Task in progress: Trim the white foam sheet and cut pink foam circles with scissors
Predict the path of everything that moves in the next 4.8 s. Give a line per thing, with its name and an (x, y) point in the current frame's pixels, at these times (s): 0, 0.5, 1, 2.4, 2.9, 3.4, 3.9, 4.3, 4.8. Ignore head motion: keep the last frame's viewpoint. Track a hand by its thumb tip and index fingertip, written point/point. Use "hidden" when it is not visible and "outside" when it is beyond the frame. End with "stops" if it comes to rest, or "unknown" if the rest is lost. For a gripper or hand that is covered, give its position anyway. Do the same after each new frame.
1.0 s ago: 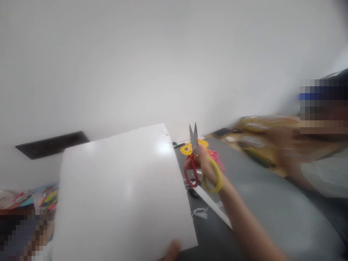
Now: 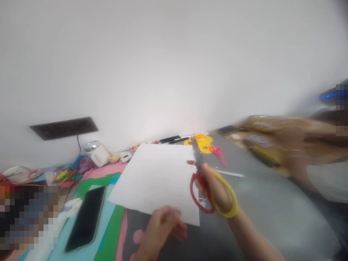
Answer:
red and yellow handled scissors: (202, 175) (184, 184) (196, 179) (143, 169) (102, 176) (91, 175) (80, 175) stops
wide white foam strip: (219, 192) (219, 192) (219, 192) (219, 192) (219, 192) (219, 192) (219, 192) (216, 187) (212, 162)
left hand: (178, 210)/(180, 215) (174, 181)/(172, 170) (176, 189)/(170, 170) (150, 176)/(158, 177) (112, 172)/(114, 171) unknown
right hand: (202, 162)/(188, 164) (182, 188)/(169, 198) (184, 180)/(184, 167) (150, 181)/(150, 191) (148, 184)/(143, 182) (154, 186)/(148, 181) (195, 179)/(192, 173) (228, 198)/(220, 191) (214, 169)/(212, 159)

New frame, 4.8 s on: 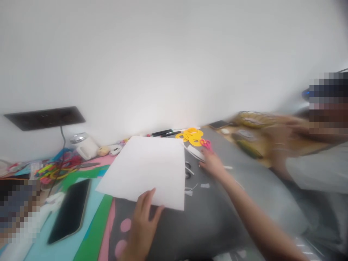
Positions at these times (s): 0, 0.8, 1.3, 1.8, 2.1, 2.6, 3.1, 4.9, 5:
white foam sheet: (148, 170) (133, 152) (81, 127) (82, 142) (75, 158) (75, 159) (81, 152) (69, 157) (70, 157)
wide white foam strip: (196, 153) (198, 176) hidden hidden hidden hidden hidden hidden hidden
thin curved white foam strip: (228, 167) (194, 165) (183, 171) (192, 203) stops
left hand: (158, 204)/(155, 190) (153, 193)/(151, 197) (144, 177)/(142, 174) (139, 171)/(133, 169) (138, 173)/(133, 172) (138, 174)/(133, 172) (139, 173)/(137, 172) (140, 179)/(133, 176) (139, 178)/(134, 176)
right hand: (202, 161)/(201, 152) (199, 179)/(203, 184) (202, 166)/(202, 168) (205, 176)/(208, 180) (166, 153)/(166, 152) (159, 153)/(161, 149) (194, 148)/(195, 149) (188, 131)/(189, 128) (190, 131)/(188, 130)

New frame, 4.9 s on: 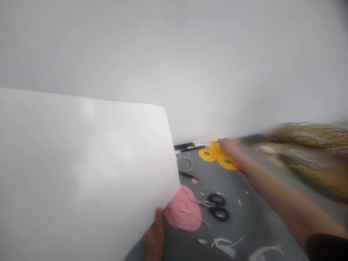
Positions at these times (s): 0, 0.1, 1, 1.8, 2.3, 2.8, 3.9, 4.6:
white foam sheet: (84, 174) (85, 174) (91, 172) (91, 173) (91, 172) (88, 166) (91, 170) hidden
small black scissors: (214, 206) (214, 206) (223, 198) (219, 176) (206, 170) stops
stack of pink foam circles: (183, 210) (183, 210) (183, 210) (183, 210) (183, 210) (183, 210) (187, 216) (194, 230)
left hand: (158, 209)/(150, 202) (158, 208)/(151, 201) (163, 210)/(157, 202) (162, 209)/(156, 200) (161, 209)/(156, 201) (163, 210)/(157, 201) (167, 208)/(167, 202) unknown
right hand: (216, 145)/(216, 143) (219, 147)/(217, 145) (229, 205)/(229, 200) (209, 163)/(212, 173) (192, 192)/(189, 192) (209, 234)/(205, 222) (205, 237)/(191, 231) outside

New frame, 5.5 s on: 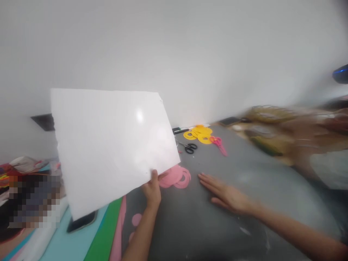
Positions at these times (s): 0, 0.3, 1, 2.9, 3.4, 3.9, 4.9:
white foam sheet: hidden (109, 139) (99, 141) (117, 133) (59, 101) (68, 142) (78, 147)
stack of pink foam circles: (175, 177) (175, 177) (175, 177) (175, 177) (171, 174) (171, 177) (173, 170)
right hand: (211, 196)/(199, 183) outside outside/(136, 252) (188, 147)/(185, 144) (183, 180)/(185, 165) (189, 168)/(184, 159) (172, 174)/(171, 164)

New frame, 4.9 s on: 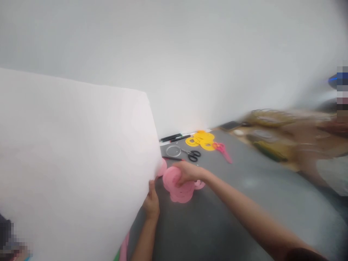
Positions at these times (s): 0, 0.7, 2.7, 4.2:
white foam sheet: (76, 163) (81, 162) (186, 165) (176, 146)
stack of pink foam circles: (178, 183) (197, 165) hidden (189, 179)
left hand: (152, 181)/(151, 176) (153, 180)/(157, 179) (143, 184)/(133, 172) (138, 157)/(139, 159)
right hand: (177, 187)/(176, 176) (196, 158)/(196, 155) (223, 188)/(214, 179) (222, 115)/(213, 115)

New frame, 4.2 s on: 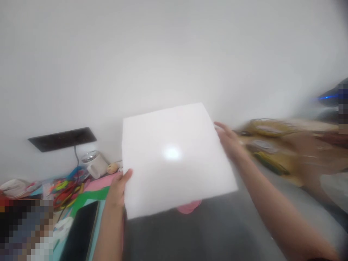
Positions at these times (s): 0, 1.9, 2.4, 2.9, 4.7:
white foam sheet: (174, 158) (154, 127) stops

